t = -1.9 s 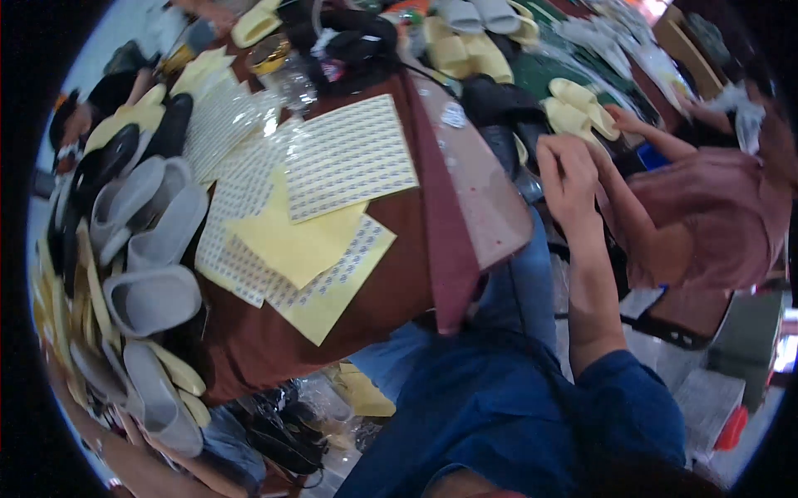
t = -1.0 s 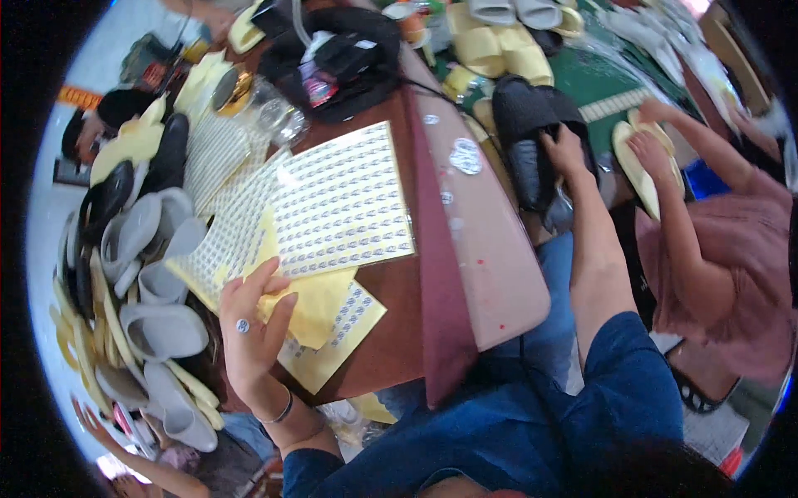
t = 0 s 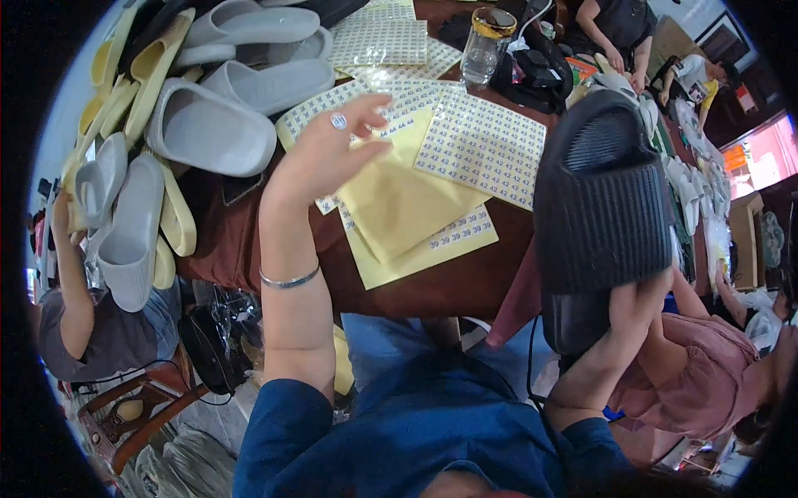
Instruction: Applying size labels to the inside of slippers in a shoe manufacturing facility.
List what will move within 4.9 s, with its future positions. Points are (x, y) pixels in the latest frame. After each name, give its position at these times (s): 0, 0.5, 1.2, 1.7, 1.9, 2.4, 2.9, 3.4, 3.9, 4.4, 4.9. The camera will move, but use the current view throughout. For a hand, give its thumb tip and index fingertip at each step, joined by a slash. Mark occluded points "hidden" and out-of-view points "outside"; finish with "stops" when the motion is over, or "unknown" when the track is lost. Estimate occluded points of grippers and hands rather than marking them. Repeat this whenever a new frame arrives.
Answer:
pair of black slippers: (601, 218) (541, 204) (552, 199) (540, 195) (543, 196) (525, 209) (522, 213) (522, 213) (516, 200) (538, 199) (513, 225)
nearly empty yellow size 44 sticker sheet: (399, 193) (399, 193) (399, 193) (399, 193) (399, 193) (399, 193) (399, 193) (399, 193) (374, 170) (401, 206) (376, 205)
size 39 sticker sheet: (424, 243) (424, 243) (424, 243) (424, 243) (424, 243) (424, 243) (424, 243) (382, 255) (399, 255) (402, 261) (366, 262)
left hand: (384, 152)/(389, 106) (339, 117)/(337, 99) (349, 155)/(331, 121) (202, 326)/(183, 322) (241, 287)/(223, 276) (347, 270)/(335, 245) (376, 289)/(364, 250) (344, 278)/(332, 249) (416, 242)/(410, 185) (394, 234)/(396, 178) (361, 152)/(337, 108)
right hand: (625, 250)/(648, 221) (575, 207)/(595, 190) (624, 228)/(625, 217) (615, 206)/(619, 192) (607, 221)/(613, 208) (595, 256)/(599, 242) (584, 276)/(597, 256) (585, 264)/(598, 241) (524, 187)/(545, 138) (567, 181)/(575, 158) (590, 207)/(598, 187)

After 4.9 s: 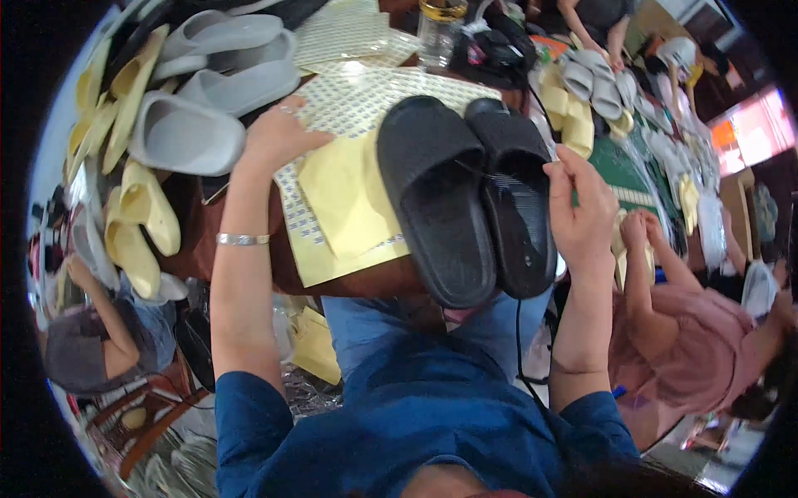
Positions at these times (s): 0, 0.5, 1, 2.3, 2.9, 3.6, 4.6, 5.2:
pair of black slippers: (471, 197) (470, 197) (467, 194) (417, 213) stops
nearly empty yellow size 44 sticker sheet: (343, 193) (343, 193) (346, 198) (304, 266) (330, 252) (358, 335) (335, 312) (344, 323)
left hand: (326, 143)/(302, 105) (312, 133)/(296, 106) (345, 152)/(327, 118) (268, 256)/(238, 219) (285, 265)/(254, 219) (299, 275)/(292, 259) (300, 278)/(274, 224) (313, 279)/(304, 230)
right hand: (548, 172)/(554, 150) (495, 298)/(508, 275) (496, 289)/(501, 270) (299, 264)/(284, 232) (311, 264)/(295, 232) (291, 308)/(260, 272) (327, 273)/(313, 249) (302, 289)/(277, 262)

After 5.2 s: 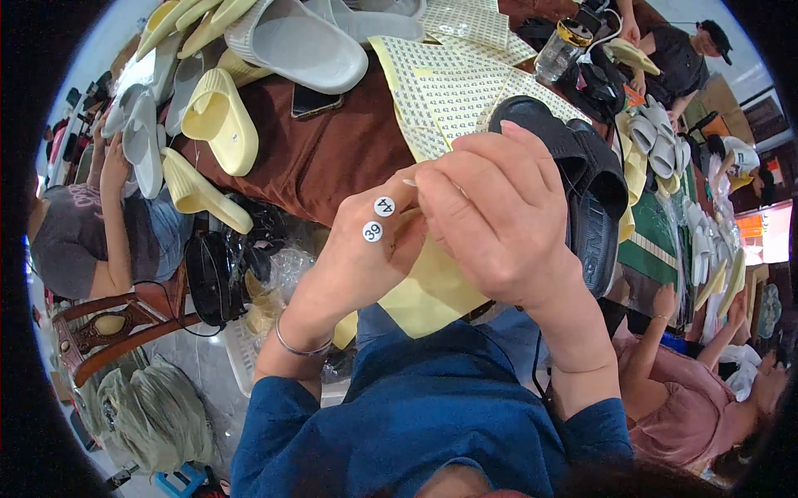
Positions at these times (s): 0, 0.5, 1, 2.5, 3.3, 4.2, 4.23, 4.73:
nearly empty yellow size 44 sticker sheet: (430, 274) (429, 236) (432, 251) (435, 262) (436, 261) (431, 277) (428, 278) (244, 292)
left hand: (421, 219)/(439, 167) (410, 209)/(406, 153) (419, 220)/(419, 153) (419, 229)/(426, 159) (413, 232)/(421, 156) (409, 239)/(423, 163) (404, 240)/(415, 166) (227, 294)/(201, 278)
right hand: (437, 217)/(433, 179) (464, 212)/(468, 186) (449, 215)/(448, 187) (453, 211)/(456, 187) (461, 197)/(467, 174) (441, 195)/(432, 163) (436, 196)/(426, 165) (464, 186)/(453, 164)

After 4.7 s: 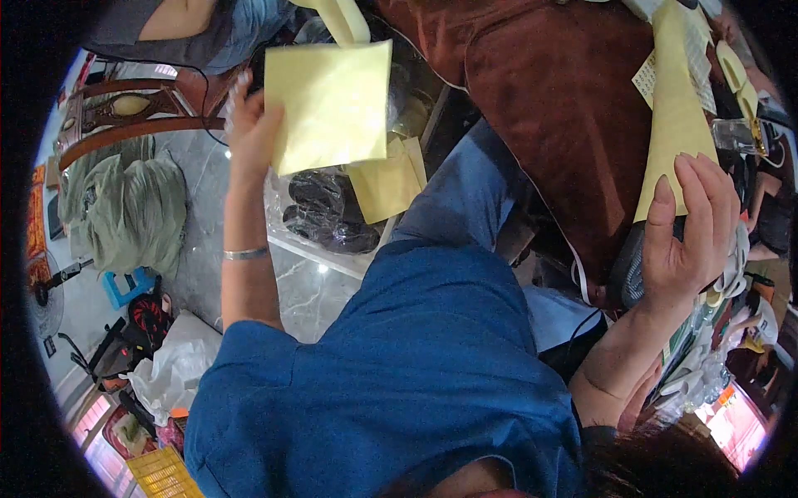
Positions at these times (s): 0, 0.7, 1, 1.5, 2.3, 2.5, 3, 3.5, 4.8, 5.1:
nearly empty yellow size 44 sticker sheet: (328, 106) (384, 192) (369, 198) (406, 180) stops
size 42 sticker sheet: (662, 102) (662, 102) (662, 102) (662, 102) (662, 102) (662, 102) (666, 113) (673, 98) (678, 84) (676, 81)
size 39 sticker sheet: (676, 124) (676, 124) (676, 124) (676, 124) (627, 138) (622, 141) (622, 149) stops
left hand: (291, 104)/(269, 74) (353, 192)/(329, 176) (338, 198)/(315, 184) (347, 182)/(322, 168) (638, 66)/(641, 20) (625, 82)/(620, 35) (646, 116)/(649, 76) (653, 138)/(670, 104) (624, 82)/(647, 49) (626, 85)/(650, 76)
right hand: (667, 181)/(681, 159) (652, 190)/(665, 168) (651, 189)/(664, 167) (671, 223)/(689, 210) (559, 210)/(586, 167) (557, 212)/(582, 176) (554, 213)/(577, 180) (554, 211)/(577, 180) (650, 119)/(655, 115) (647, 119)/(647, 114)

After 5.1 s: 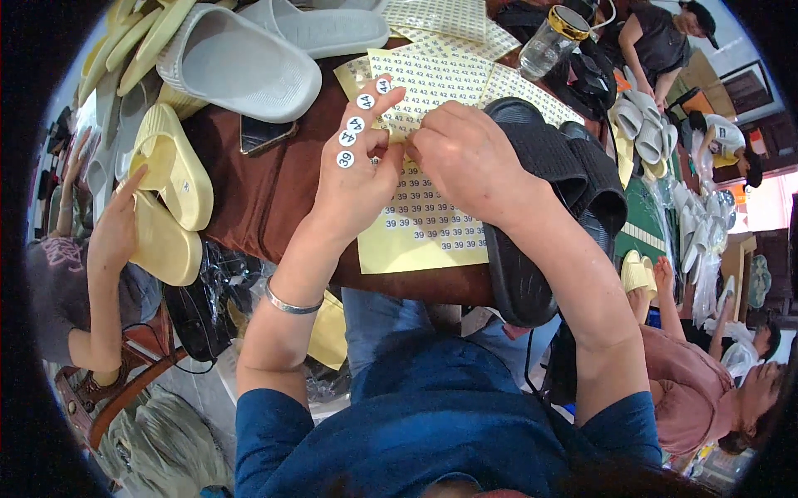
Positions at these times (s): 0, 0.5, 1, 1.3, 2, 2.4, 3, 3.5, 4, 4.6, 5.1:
size 42 sticker sheet: (429, 87) (432, 86) (430, 98) (426, 98) (432, 84) (428, 85) (426, 71) (424, 87) (429, 85) (429, 86) (422, 81)
left hand: (390, 147)/(400, 116) (394, 150)/(388, 83) (382, 135)/(394, 96) (392, 146)/(383, 91) (392, 146)/(408, 97) (394, 147)/(407, 95) (408, 144)/(405, 94) (392, 144)/(400, 100) (398, 145)/(407, 104) (395, 143)/(408, 87) (398, 146)/(405, 92)
right hand: (428, 158)/(426, 152) (433, 152)/(434, 143) (367, 228)/(356, 199) (453, 150)/(452, 142) (438, 151)/(434, 150) (437, 150)/(435, 142) (390, 184)/(371, 161) (453, 145)/(451, 143) (434, 152)/(441, 149) (435, 150)/(433, 145) (430, 163)/(432, 154)

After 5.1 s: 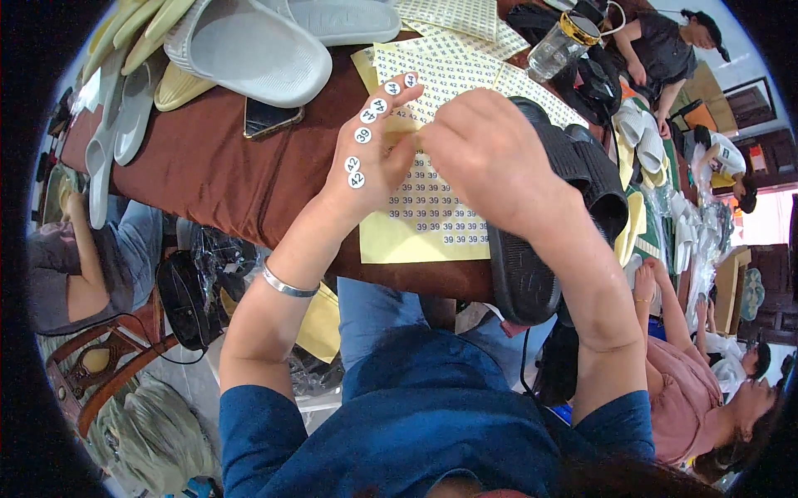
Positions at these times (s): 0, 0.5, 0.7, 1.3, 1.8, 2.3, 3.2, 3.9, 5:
pair of black slippers: (577, 184) (577, 184) (577, 184) (577, 184) (577, 184) (554, 227) (562, 230) (587, 238) (149, 188)
size 42 sticker sheet: (434, 75) (439, 85) (434, 95) (451, 101) stops
left hand: (406, 139)/(416, 85) (405, 134)/(407, 86) (392, 124)/(397, 85) (527, 245)/(564, 231) (587, 236)/(621, 222) (539, 116)/(547, 103) (544, 130)/(553, 118) (553, 212)/(603, 215) (90, 203)/(81, 146)
right hand: (438, 156)/(441, 147) (449, 185)/(443, 166) (518, 178)/(518, 162) (589, 246)/(601, 232) (646, 287)/(656, 286) (590, 295)/(594, 292) (585, 291)/(590, 288) (594, 292)/(602, 285) (597, 275)/(602, 267)

